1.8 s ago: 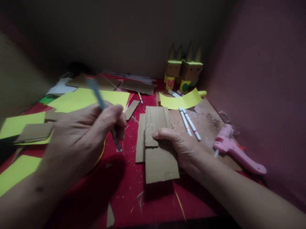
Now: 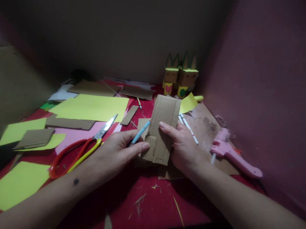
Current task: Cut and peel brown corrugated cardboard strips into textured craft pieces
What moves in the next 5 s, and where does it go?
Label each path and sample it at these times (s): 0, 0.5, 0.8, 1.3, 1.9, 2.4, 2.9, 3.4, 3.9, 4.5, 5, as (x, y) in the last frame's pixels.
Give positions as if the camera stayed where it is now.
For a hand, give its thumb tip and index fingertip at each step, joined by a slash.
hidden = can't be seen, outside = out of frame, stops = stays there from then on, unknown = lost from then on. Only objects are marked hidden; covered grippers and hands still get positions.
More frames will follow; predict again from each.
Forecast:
light blue pen: (133, 141) (132, 142) (133, 144) (134, 143) (133, 145) (132, 140) (132, 143) (132, 146) (132, 146) (130, 141) (127, 138)
large brown cardboard strip: (163, 130) (161, 132) (161, 132) (162, 131) (161, 132) (158, 136) (159, 131) (160, 127) (159, 128) (156, 128) (152, 121)
small brown cardboard rectangle: (149, 148) (150, 150) (150, 150) (150, 151) (150, 152) (147, 151) (149, 150) (148, 149) (149, 149) (148, 147) (144, 141)
left hand: (151, 144)/(149, 149) (152, 145)/(146, 150) (153, 146)/(149, 150) (153, 147)/(147, 154) (153, 147)/(147, 154) (152, 145)/(141, 154) (152, 145)/(146, 152) (151, 147)/(149, 150) (151, 146)/(148, 150) (151, 142)/(146, 149) (150, 137)/(143, 142)
right hand: (160, 123)/(159, 119) (159, 125)/(158, 118) (159, 125)/(158, 118) (159, 124)/(158, 113) (159, 125)/(157, 116) (159, 123)/(151, 120) (157, 126)/(151, 120) (153, 134)/(150, 121) (156, 134)/(152, 127) (156, 132)/(153, 124) (149, 139)/(142, 131)

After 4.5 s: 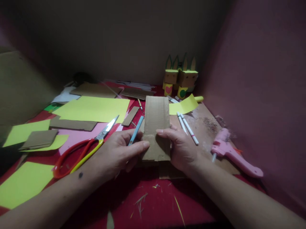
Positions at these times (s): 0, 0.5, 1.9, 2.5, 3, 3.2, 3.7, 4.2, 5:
light blue pen: (131, 141) (128, 138) (129, 144) (129, 140) (127, 136) (126, 140) (127, 143) stops
large brown cardboard strip: (157, 128) (153, 121) (154, 121) (152, 122) (152, 124) (153, 123) (156, 122) (157, 122) (159, 120)
small brown cardboard rectangle: (149, 147) (145, 141) (146, 142) (146, 141) (144, 141) (145, 143) (147, 146) stops
left hand: (152, 142)/(147, 148) (150, 137)/(144, 142) (150, 139)/(147, 144) (149, 137)/(142, 144) (146, 135)/(140, 139) (147, 138)/(142, 142) (146, 142)/(147, 143) (148, 144)/(148, 142) (149, 142)/(150, 140)
right hand: (157, 132)/(154, 124) (150, 138)/(143, 131) (146, 140)/(142, 133) (146, 138)/(142, 132) (153, 126)/(145, 124) (152, 128)/(145, 128) (152, 129)/(145, 131) (154, 127)/(146, 130) (159, 122)/(149, 125)

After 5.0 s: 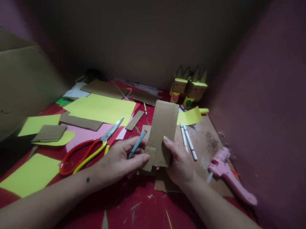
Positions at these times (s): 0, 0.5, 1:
light blue pen: (131, 154) (126, 144) (129, 149)
large brown cardboard strip: (163, 133) (154, 143) (152, 139)
small brown cardboard rectangle: (149, 159) (143, 146) (149, 151)
left hand: (150, 155)/(151, 152) (144, 143)/(139, 142) (149, 147)/(143, 148)
right hand: (163, 137)/(152, 137) (155, 141)/(153, 137) (151, 146)/(152, 152)

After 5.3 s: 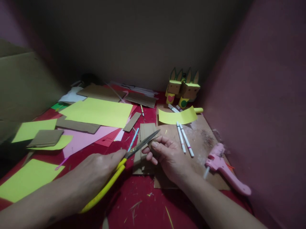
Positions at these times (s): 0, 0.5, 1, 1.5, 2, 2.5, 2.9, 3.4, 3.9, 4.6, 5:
large brown cardboard strip: (149, 143) (149, 143) (149, 143) (149, 143) (149, 143) (152, 137) (155, 134) (156, 136) (153, 143) (156, 150) (157, 142)
small brown cardboard rectangle: (153, 148) (155, 149) (151, 151) (147, 149) (139, 141) (135, 135) (135, 133) (143, 143) (142, 148) (140, 152) (142, 148)
scissors with red and yellow handles: hidden (104, 138) (100, 135) (96, 136) stops
right hand: (151, 142)/(153, 145) (153, 143)/(153, 146) (149, 145)/(151, 141) (152, 144)/(160, 142) (158, 140)/(164, 134) (159, 145)/(163, 136) (159, 144)/(162, 131) (155, 147)/(159, 135) (176, 128)/(192, 111) (181, 126)/(179, 118) (176, 129)/(179, 126)

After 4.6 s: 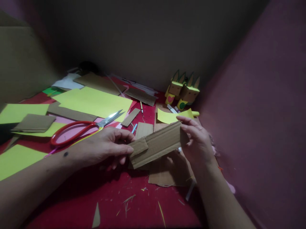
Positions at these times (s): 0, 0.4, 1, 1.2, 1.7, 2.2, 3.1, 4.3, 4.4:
large brown cardboard strip: (158, 144) (159, 137) (160, 136) (160, 136) (159, 138) (158, 139) (147, 151) stops
small brown cardboard rectangle: (139, 147) (140, 143) (141, 144) (142, 145) (141, 147) (138, 150) (149, 121) (148, 124) (148, 124)
left hand: (136, 150)/(135, 150) (139, 146)/(136, 144) (141, 146)/(137, 145) (142, 148)/(138, 147) (144, 152)/(142, 142) (142, 156)/(139, 146) (152, 116)/(146, 122) (150, 121)/(144, 125) (149, 121)/(143, 126)
right hand: (181, 126)/(179, 118) (176, 128)/(179, 125) (152, 143)/(152, 127) (148, 145)/(146, 136) (147, 146)/(147, 138) (142, 150)/(142, 138) (136, 168)/(135, 148) stops

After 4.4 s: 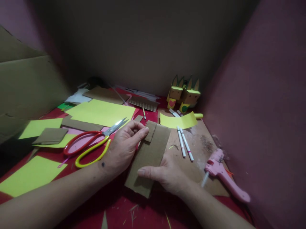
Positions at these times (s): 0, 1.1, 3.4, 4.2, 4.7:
large brown cardboard strip: (149, 158) (149, 159) (158, 146) (155, 148) (155, 148)
small brown cardboard rectangle: (150, 130) (148, 132) (148, 140) stops
left hand: (151, 127)/(145, 132) (149, 128)/(144, 133) (150, 136)/(145, 140) stops
right hand: (137, 175)/(137, 155) (136, 174)/(137, 156) (159, 141)/(149, 136) (154, 144)/(144, 143) (153, 144)/(144, 141)

